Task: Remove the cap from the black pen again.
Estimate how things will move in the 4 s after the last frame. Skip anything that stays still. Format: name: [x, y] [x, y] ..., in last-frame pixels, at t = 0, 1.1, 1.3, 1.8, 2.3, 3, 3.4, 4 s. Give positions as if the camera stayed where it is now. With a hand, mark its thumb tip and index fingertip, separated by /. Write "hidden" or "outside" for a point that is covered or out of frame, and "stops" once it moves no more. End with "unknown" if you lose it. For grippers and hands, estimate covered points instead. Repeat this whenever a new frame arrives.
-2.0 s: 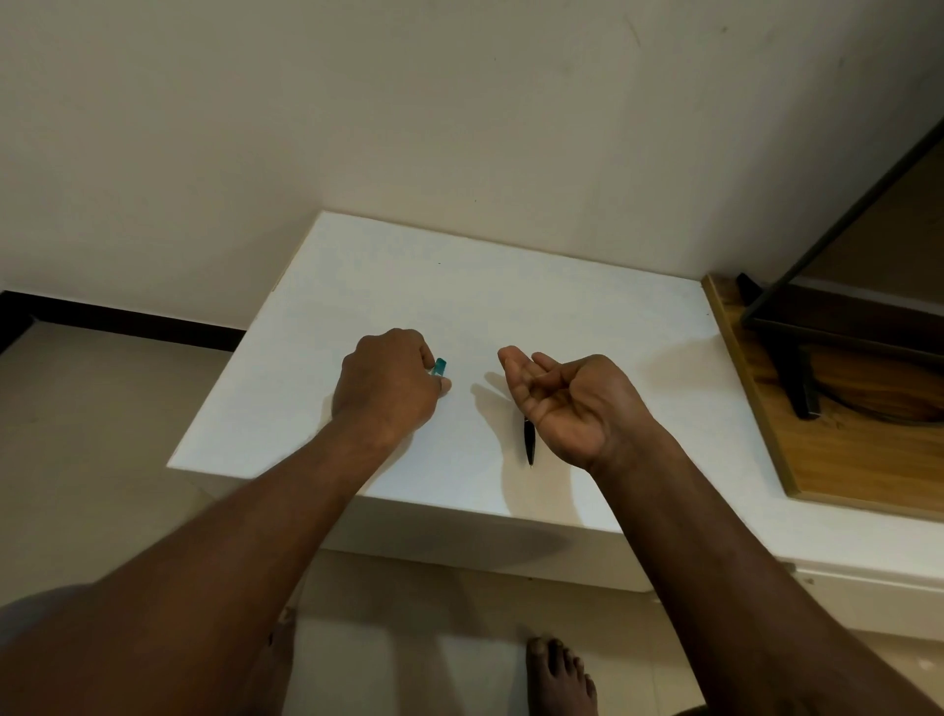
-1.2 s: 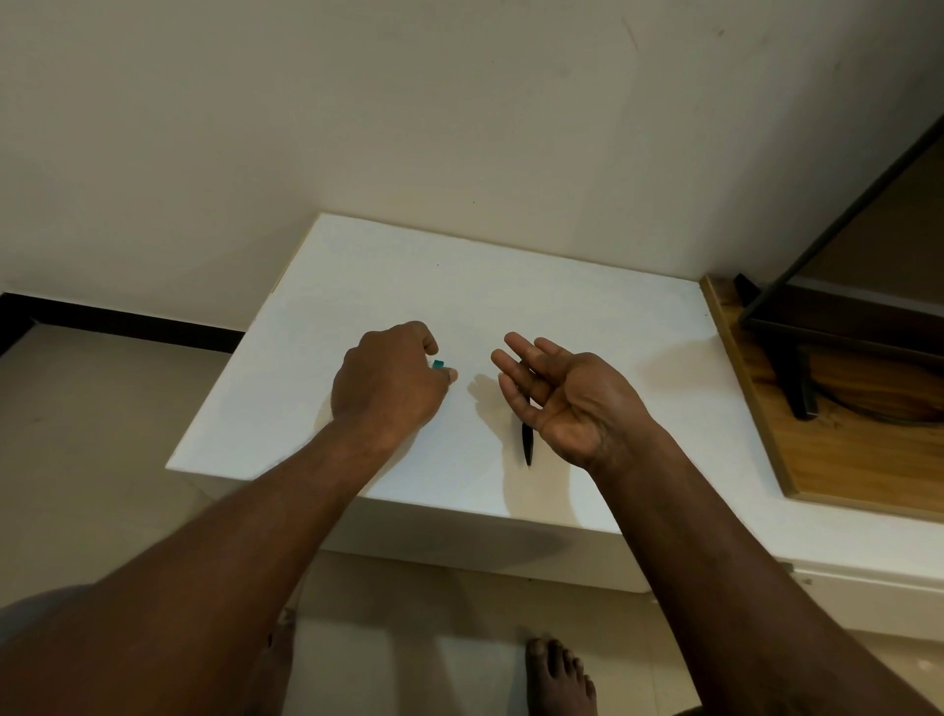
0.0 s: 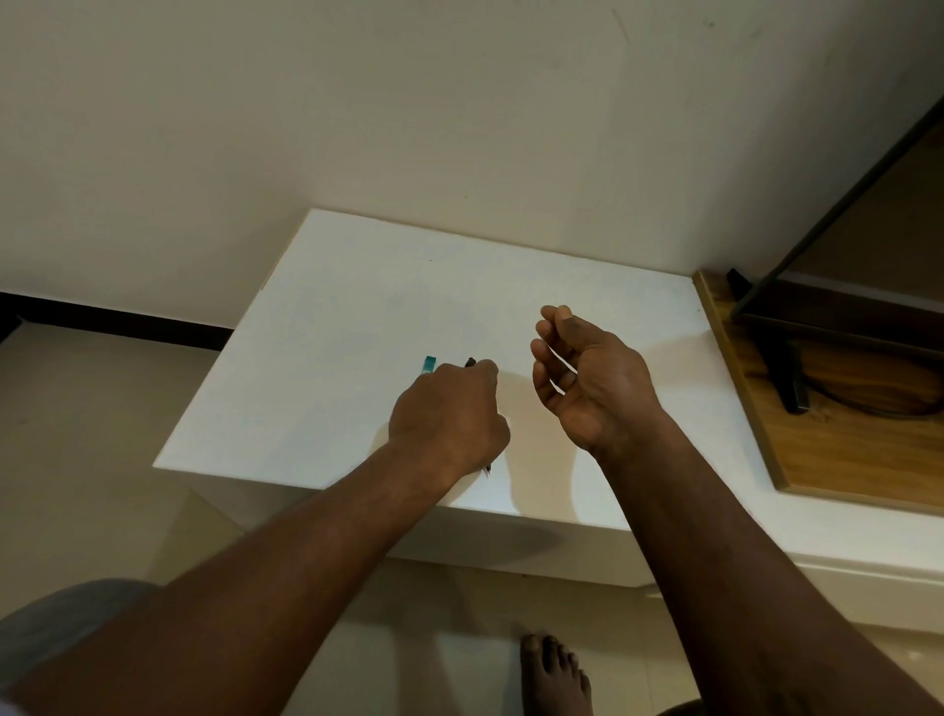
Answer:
black pen: [478, 412] [502, 375] [505, 380] [506, 384] [504, 385] [505, 386] [503, 386] [493, 381]
left hand: [491, 404]/[485, 382] [512, 350]/[525, 386] [517, 355]/[532, 396] [518, 358]/[534, 400] [520, 357]/[536, 400] [522, 358]/[537, 402] [521, 358]/[537, 400] [517, 340]/[539, 382]
right hand: [551, 316]/[538, 317] [580, 306]/[569, 302] [581, 308]/[571, 304] [581, 309]/[571, 304] [581, 309]/[571, 304] [584, 310]/[574, 305] [582, 310]/[571, 305] [554, 310]/[545, 303]

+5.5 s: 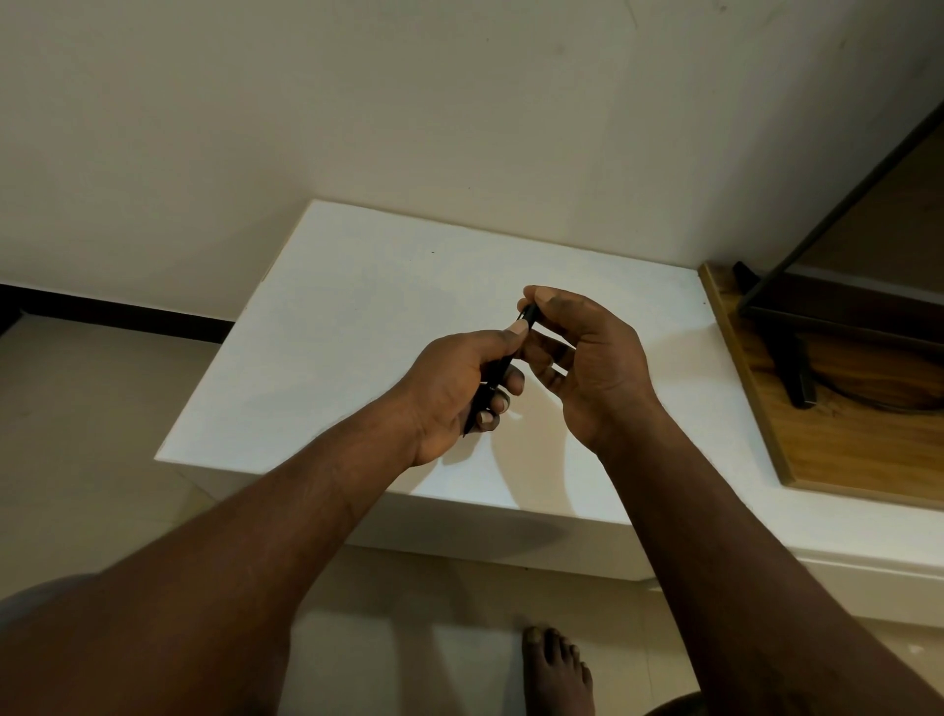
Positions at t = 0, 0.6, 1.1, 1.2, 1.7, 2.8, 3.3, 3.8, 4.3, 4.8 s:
black pen: [497, 371] [495, 364] [504, 340] [508, 333] [522, 325] [528, 334] [525, 336] [524, 338] stops
left hand: [521, 328]/[534, 357] [516, 322]/[533, 357] [516, 311]/[536, 335] [525, 316]/[537, 325] [520, 333]/[524, 325] [524, 341]/[523, 339] [523, 341]/[524, 341] [524, 341]/[526, 338] [526, 334]/[525, 339] [525, 337]/[522, 348]
right hand: [541, 301]/[528, 297] [565, 280]/[524, 294] [526, 299]/[520, 287] [525, 295]/[526, 276] [536, 284]/[548, 252] [545, 288]/[552, 250] [541, 289]/[543, 255] [538, 288]/[543, 259] [535, 290]/[535, 265] [615, 278]/[605, 281]

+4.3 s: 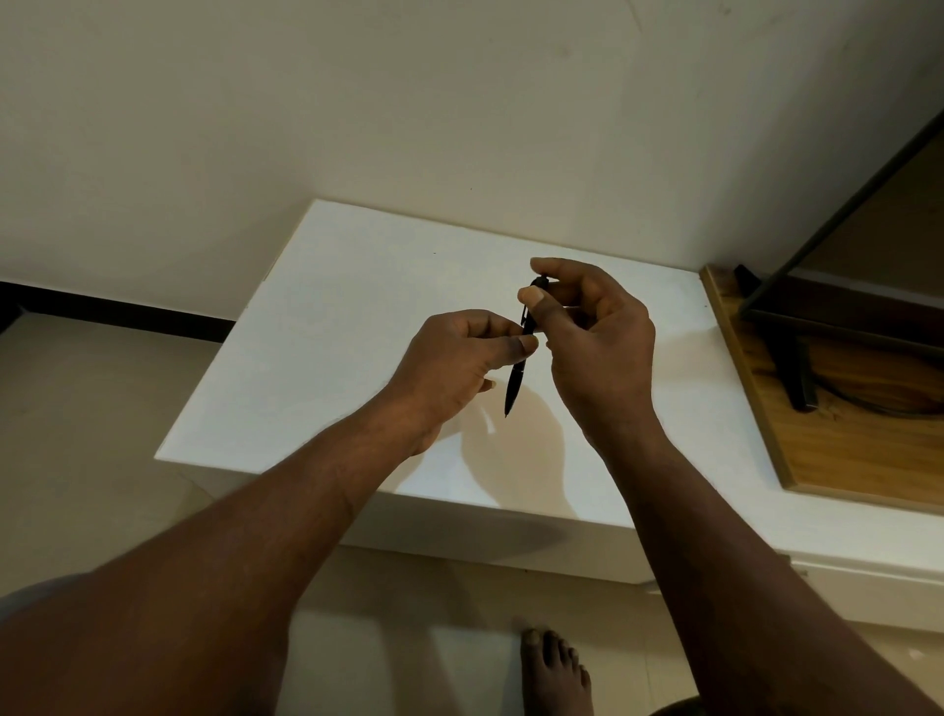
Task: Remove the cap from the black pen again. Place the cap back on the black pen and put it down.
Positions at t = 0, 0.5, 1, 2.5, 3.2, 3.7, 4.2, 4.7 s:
black pen: [524, 344] [521, 345] [520, 357] [519, 363] [518, 361] [518, 358] [517, 339] [508, 329]
left hand: [528, 336]/[527, 340] [527, 339]/[524, 350] [529, 350]/[529, 347] [530, 360]/[528, 358] [530, 359]/[528, 354] [530, 355]/[527, 353] [521, 343]/[517, 344] [511, 334]/[506, 327]
right hand: [538, 292]/[538, 267] [618, 281]/[607, 284] [594, 350]/[589, 354] [591, 302]/[574, 279] [563, 302]/[553, 292] stops

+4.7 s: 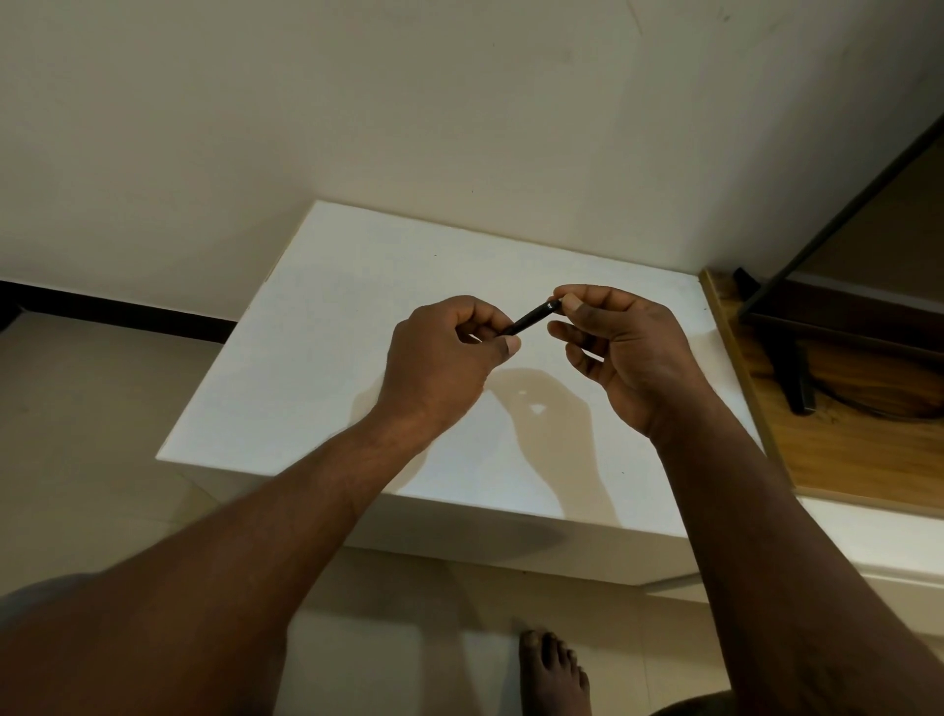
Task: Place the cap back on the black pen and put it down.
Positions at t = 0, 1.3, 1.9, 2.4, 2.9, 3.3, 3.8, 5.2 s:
right hand: [563, 306]/[555, 299] [556, 314]/[553, 313] [558, 317]/[560, 322] [560, 306]/[557, 312] [566, 307]/[558, 318] [567, 309]/[559, 331] [570, 304]/[563, 319] [572, 294]/[570, 341]

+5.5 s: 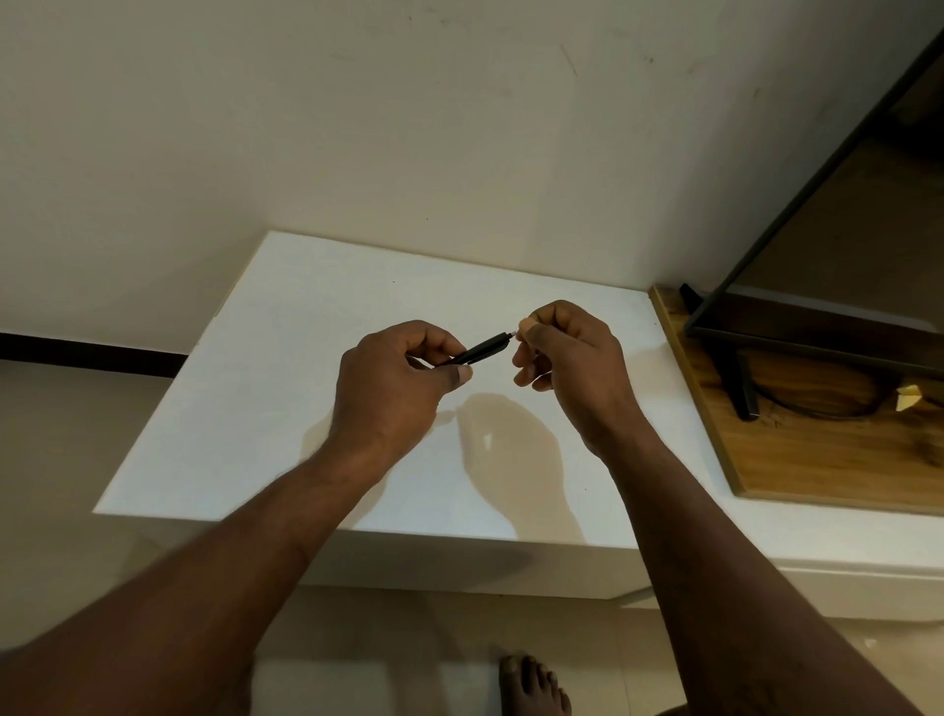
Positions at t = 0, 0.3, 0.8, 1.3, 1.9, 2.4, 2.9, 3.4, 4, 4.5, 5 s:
black pen: [463, 359] [463, 360] [465, 369] [477, 367] [484, 380] [469, 371] [467, 374] [469, 375] [470, 379] [471, 371] [474, 373]
small black pen cap: hidden hidden hidden [567, 398] [568, 395] [519, 346] [513, 347] [510, 351] hidden hidden hidden
left hand: [465, 365]/[460, 356] [465, 365]/[462, 355] [468, 374]/[465, 364] [475, 376]/[471, 373] [478, 387]/[481, 386] [465, 375]/[463, 375] [461, 377]/[461, 377] [465, 377]/[463, 374] [464, 382]/[467, 378] [469, 373]/[467, 370] [470, 376]/[470, 374]
right hand: [529, 326]/[522, 343] [531, 332]/[521, 345] [527, 334]/[527, 365] [561, 307]/[559, 357] [563, 396]/[572, 384] [531, 346]/[524, 346] [530, 345]/[518, 341] [524, 347]/[512, 339] [519, 351]/[514, 370] [509, 321]/[510, 363] [515, 338]/[519, 363]

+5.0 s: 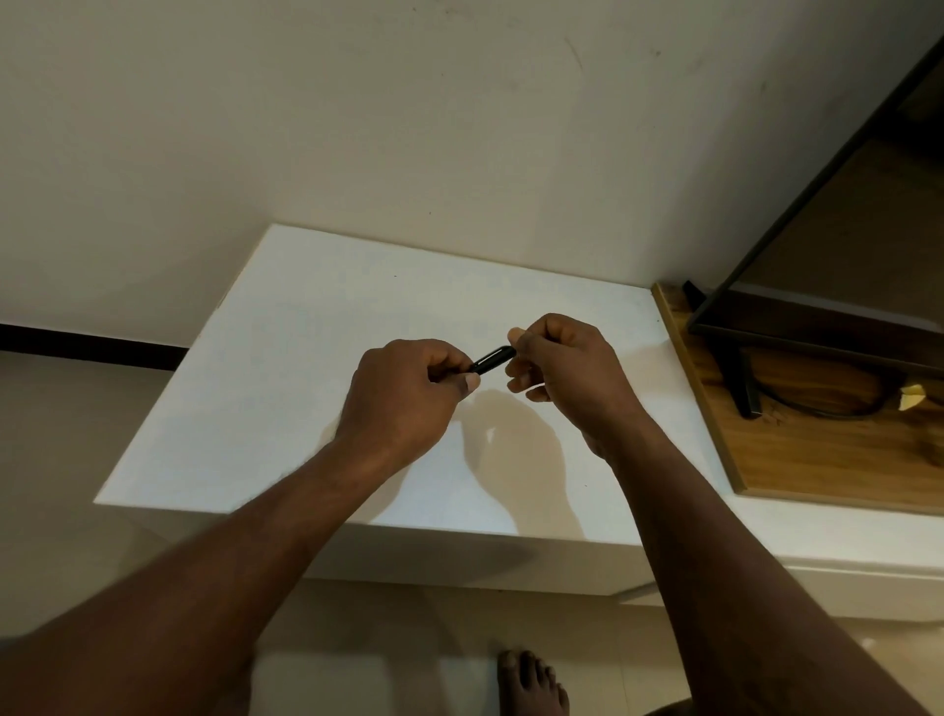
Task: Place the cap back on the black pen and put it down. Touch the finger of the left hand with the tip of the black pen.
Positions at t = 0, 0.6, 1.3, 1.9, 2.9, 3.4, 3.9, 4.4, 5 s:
black pen: [475, 368] [474, 367] [474, 364] [475, 357] [552, 357] [557, 368] [553, 370] [551, 373] [559, 364]
left hand: [471, 371]/[471, 369] [470, 370]/[468, 367] [470, 365]/[468, 365] [470, 358]/[469, 361] [507, 434]/[498, 427] [491, 448]/[494, 447] [484, 481]/[486, 482] [486, 479]/[488, 481] [499, 452]/[510, 451]
right hand: [517, 333]/[520, 358] [516, 333]/[518, 349] [506, 323]/[519, 344] [505, 319]/[500, 328] [615, 280]/[548, 307] [598, 294]/[576, 338] [592, 295]/[579, 343] [586, 300]/[577, 343] [603, 290]/[583, 341]

